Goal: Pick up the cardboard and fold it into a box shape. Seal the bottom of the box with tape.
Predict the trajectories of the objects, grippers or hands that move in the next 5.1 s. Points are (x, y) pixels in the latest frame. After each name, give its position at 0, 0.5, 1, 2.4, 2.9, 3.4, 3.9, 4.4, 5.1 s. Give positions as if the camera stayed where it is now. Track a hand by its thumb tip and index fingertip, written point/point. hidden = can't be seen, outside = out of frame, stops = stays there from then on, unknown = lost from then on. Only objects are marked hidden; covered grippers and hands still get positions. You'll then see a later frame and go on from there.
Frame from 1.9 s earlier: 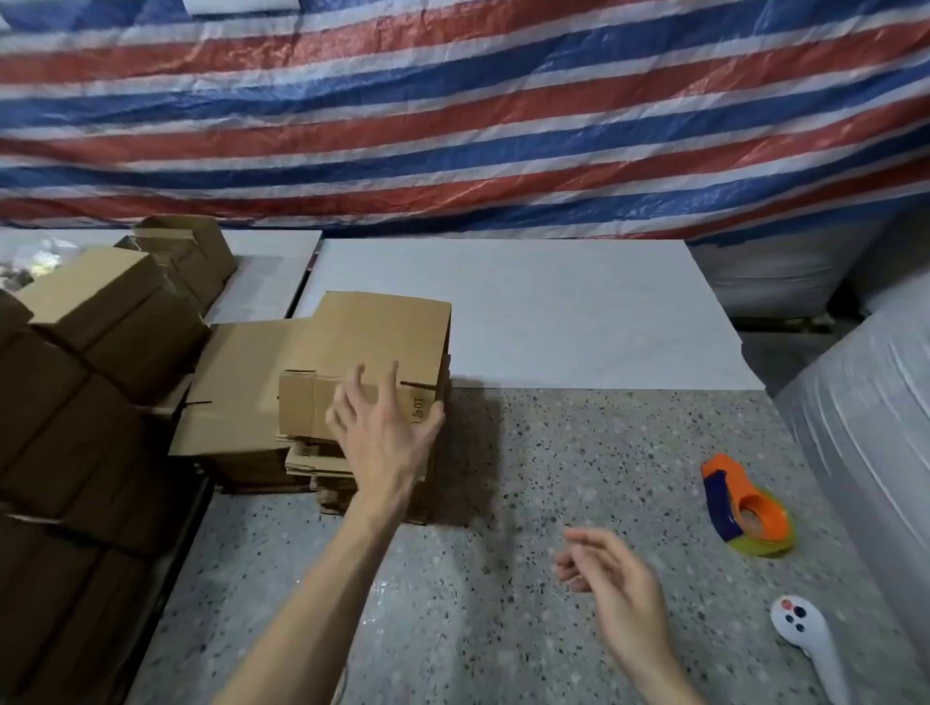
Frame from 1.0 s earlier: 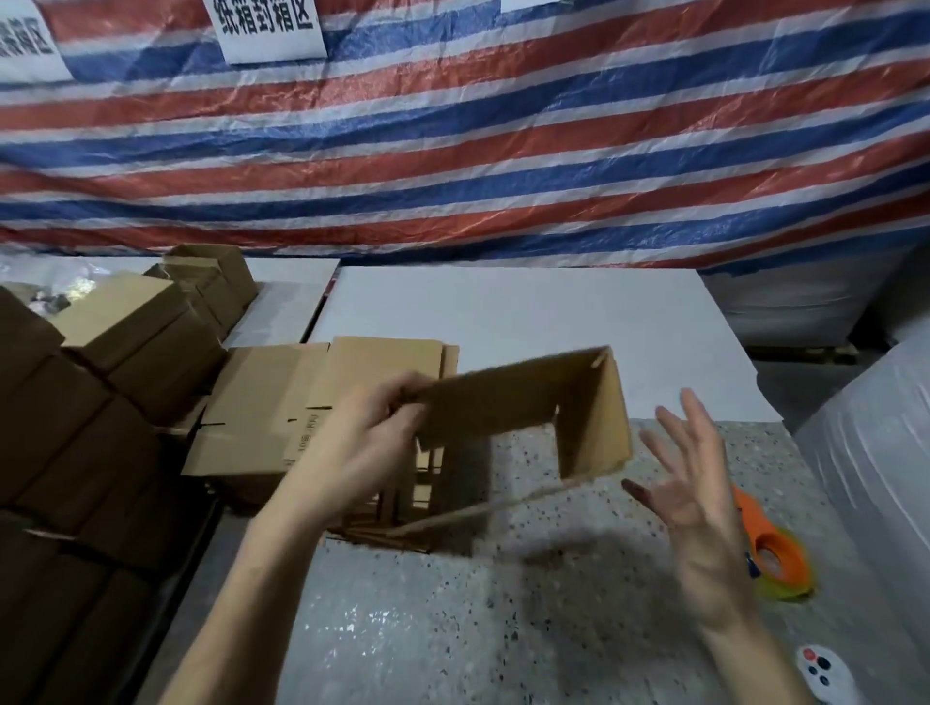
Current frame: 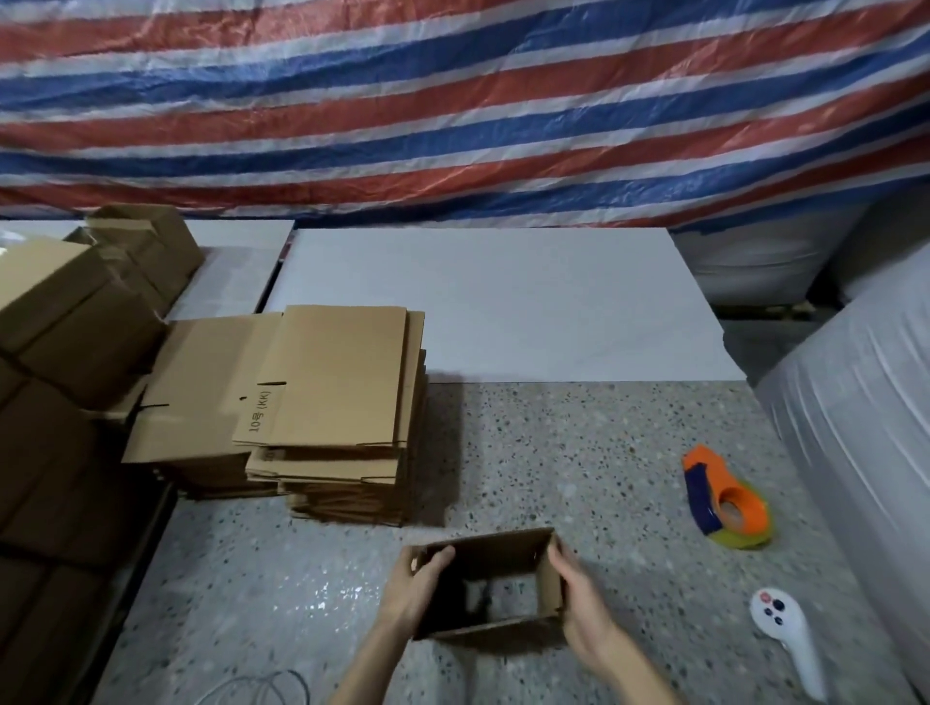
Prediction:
orange and blue tape dispenser: (725, 499) (725, 499) (725, 499) (725, 499) (725, 499) (725, 499) (721, 489) (650, 461) (475, 556)
left hand: (449, 547)/(439, 554) (459, 532)/(438, 549) (432, 563)/(430, 562) (456, 591)/(433, 600) (458, 595)/(451, 549) (455, 589)/(457, 578) (458, 599)/(458, 583) (462, 584)/(461, 571) (457, 583)/(458, 573)
right hand: (540, 548)/(537, 539) (515, 576)/(541, 541) (505, 552)/(544, 539) (512, 584)/(541, 570) (511, 588)/(534, 541) (525, 565)/(531, 546) (676, 518)/(675, 505) (635, 488)/(644, 481) (487, 554)/(491, 528)

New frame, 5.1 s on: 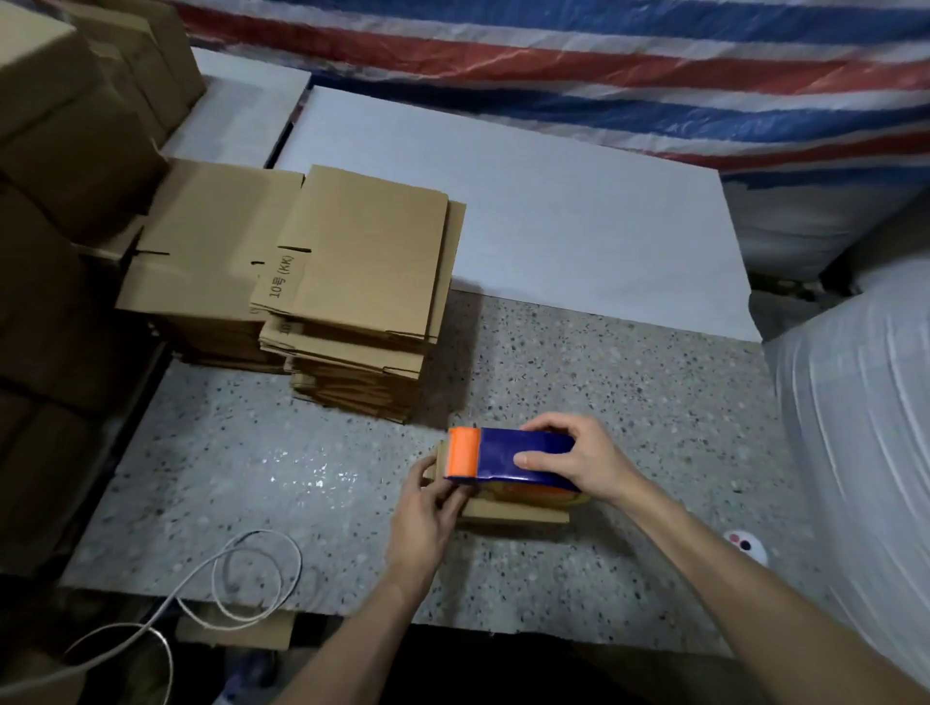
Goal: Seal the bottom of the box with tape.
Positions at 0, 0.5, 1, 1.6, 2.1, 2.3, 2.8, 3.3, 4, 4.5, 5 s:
small brown cardboard box: (501, 501) (490, 502) (490, 504) (505, 508) (520, 514) (517, 513) (536, 513) (548, 497) stops
orange and blue tape dispenser: (511, 459) (510, 461) (498, 462) (542, 470) (552, 486) (550, 483) (576, 494) (650, 501) (629, 496) (611, 533) (640, 532)
left hand: (468, 483)/(467, 475) (450, 455)/(458, 453) (439, 480)/(453, 478) (434, 498)/(439, 494) (468, 504)/(468, 515) (458, 506)/(454, 505) (491, 484)/(479, 491) stops
right hand: (514, 460)/(518, 437) (509, 458)/(511, 437) (488, 454)/(515, 459) (524, 459)/(556, 467) (538, 484)/(570, 480) (534, 477)/(565, 475) (564, 491)/(594, 489) (648, 497)/(675, 497) (630, 483)/(662, 481) (614, 515)/(630, 518) (628, 488)/(645, 500)

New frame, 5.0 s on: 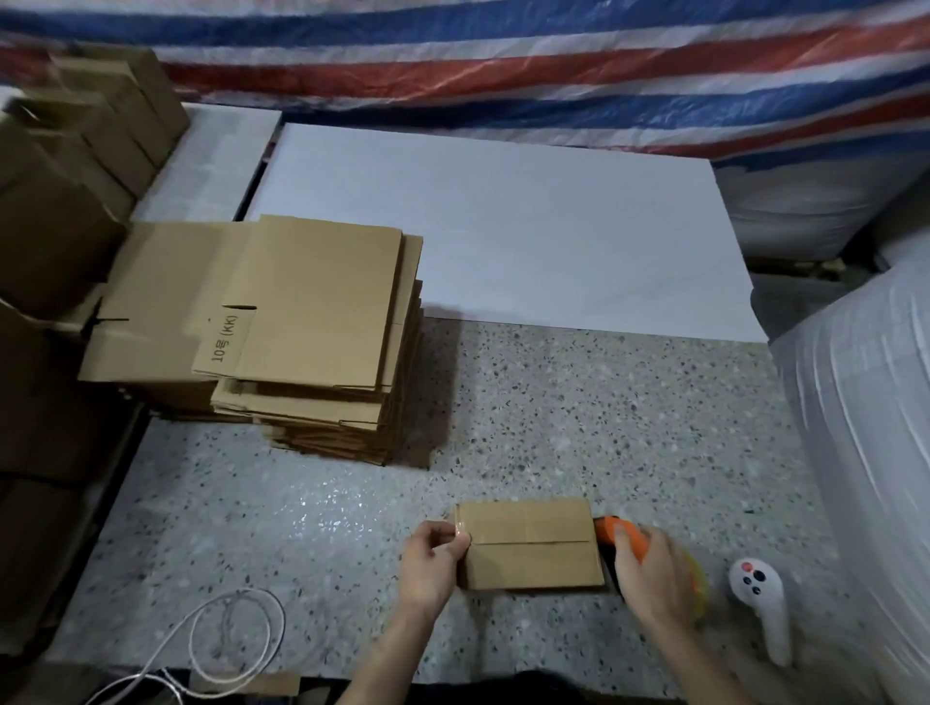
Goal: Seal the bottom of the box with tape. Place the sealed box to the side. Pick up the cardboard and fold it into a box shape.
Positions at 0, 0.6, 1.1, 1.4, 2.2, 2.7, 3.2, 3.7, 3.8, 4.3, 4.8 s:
small brown cardboard box: (529, 544) (508, 487) (534, 402) (504, 312) (465, 269) stops
small brown cardboard box: (308, 302) (308, 302) (308, 302) (308, 302) (308, 302) (289, 298) (516, 534) (473, 548) (476, 535) (470, 540) (471, 530)
left hand: (464, 535)/(458, 536) (475, 475)/(442, 448) (452, 413)/(449, 409) (410, 449)/(418, 458) (246, 349)/(193, 338) (213, 325)/(158, 303) (451, 533)/(505, 484) (405, 543)/(355, 498) (409, 547)/(364, 500) (436, 504)/(399, 468) (414, 565)/(401, 488)
right hand: (617, 524)/(639, 533) (551, 486)/(560, 462) (548, 407)/(600, 360) (545, 319)/(521, 340) (461, 313)/(449, 323) (371, 338)/(393, 312) (604, 527)/(585, 498) (552, 570)/(568, 578) (546, 560)/(553, 560) (534, 561)/(538, 561) (509, 560)/(546, 493)

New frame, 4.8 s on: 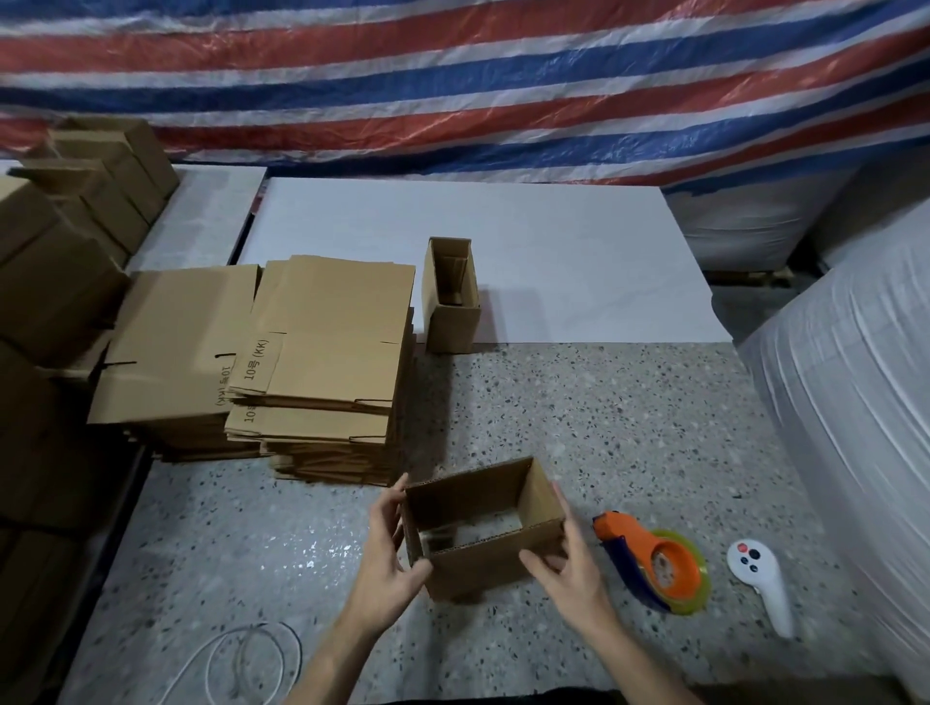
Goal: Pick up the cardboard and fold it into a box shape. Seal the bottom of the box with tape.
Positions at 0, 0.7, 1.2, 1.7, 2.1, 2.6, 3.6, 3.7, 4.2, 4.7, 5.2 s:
small brown cardboard box: (482, 529) (479, 556) (485, 555) (484, 555) (485, 556) (481, 554) (497, 515) (498, 514) (494, 527) (485, 534) (502, 534)
orange and blue tape dispenser: (651, 563) (651, 563) (651, 563) (651, 563) (651, 563) (651, 563) (642, 541) (645, 525) (530, 481) (525, 488) (532, 494)
left hand: (432, 565)/(413, 494) (427, 543)/(413, 511) (456, 570)/(426, 555) (416, 517)/(432, 519) (441, 495)/(433, 520) (442, 527)/(425, 504) (460, 519)/(456, 486) (460, 519)/(456, 487) (461, 520)/(460, 496) (436, 502)/(447, 504) (424, 521)/(428, 520)
right hand: (520, 556)/(548, 488) (500, 575)/(529, 531) (522, 531)/(534, 499) (513, 556)/(538, 501) (511, 555)/(533, 505) (523, 533)/(529, 502) (637, 556)/(644, 558) (647, 548)/(643, 543) (513, 472)/(543, 487) (497, 475)/(533, 492) (491, 479)/(520, 495)

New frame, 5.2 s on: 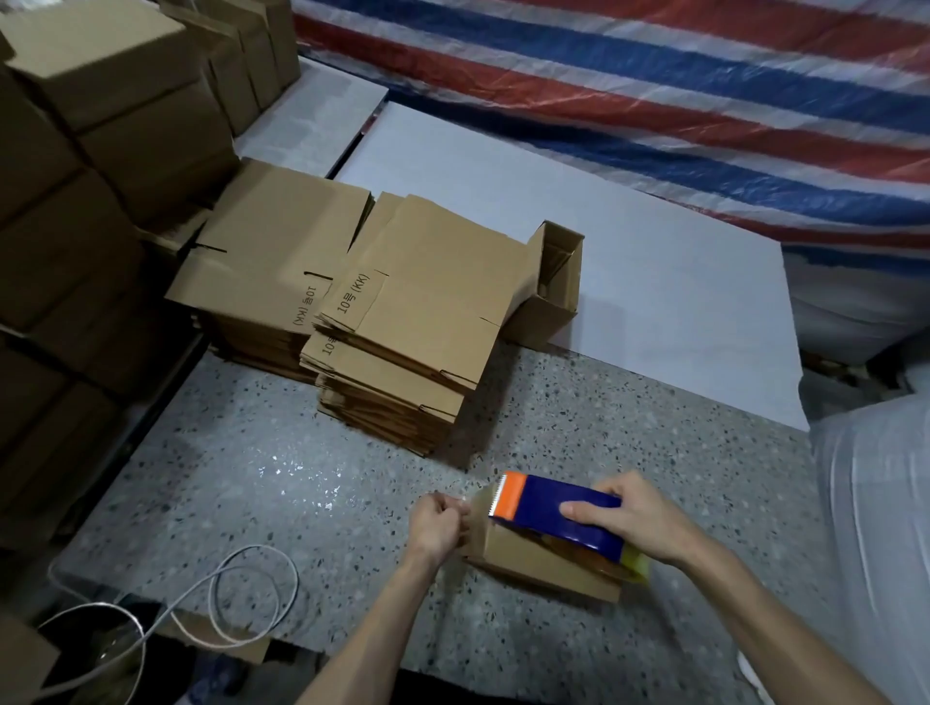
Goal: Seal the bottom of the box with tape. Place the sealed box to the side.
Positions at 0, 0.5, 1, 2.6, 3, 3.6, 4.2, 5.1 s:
small brown cardboard box: (538, 554) (543, 561) (549, 569) (589, 553) (597, 551) (593, 552) (592, 561) (619, 472)
orange and blue tape dispenser: (567, 519) (581, 529) (574, 534) (656, 562) (626, 585) (647, 589) stops
left hand: (461, 511)/(466, 512) (460, 521)/(471, 528) (482, 524)/(482, 534) (503, 594)/(513, 511) (514, 598)/(524, 520) (509, 586)/(516, 516) (540, 547)/(502, 564) (567, 549)/(547, 466)
right hand: (564, 506)/(582, 529) (581, 515)/(615, 540) (565, 519)/(590, 539) (660, 555)/(701, 568) (633, 573)/(650, 570) (641, 597)/(652, 572) (595, 535)/(597, 539) (547, 494)/(615, 472)

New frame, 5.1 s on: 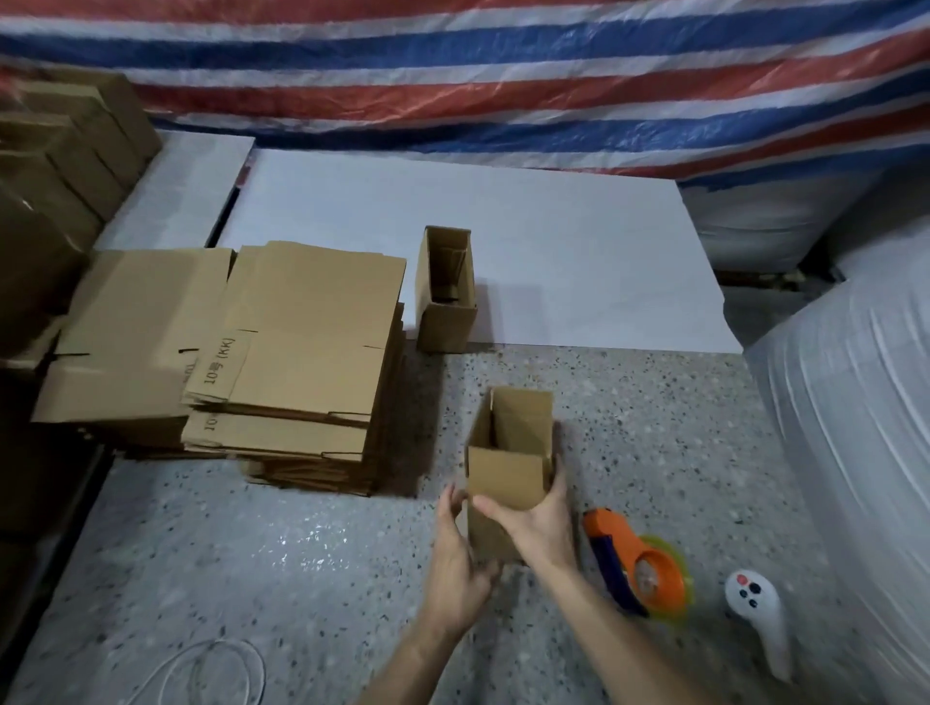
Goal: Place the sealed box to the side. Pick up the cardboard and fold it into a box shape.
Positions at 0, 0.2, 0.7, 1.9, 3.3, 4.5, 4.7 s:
small brown cardboard box: (510, 465) (533, 438) (504, 295) (470, 282) stops
small brown cardboard box: (302, 331) (302, 331) (302, 331) (276, 349) (426, 587) (404, 578) (405, 579)
left hand: (510, 549)/(465, 473) (487, 531)/(493, 473) (454, 356)/(456, 336) (300, 420)/(308, 378) (371, 535)/(354, 541) (342, 560)/(352, 552) (338, 567)/(349, 556)
right hand: (472, 501)/(545, 455) (493, 495)/(565, 474) (500, 339)/(524, 333) (502, 596)/(511, 578) (478, 557)/(556, 558) (476, 580)/(494, 527) (468, 578)/(496, 523)

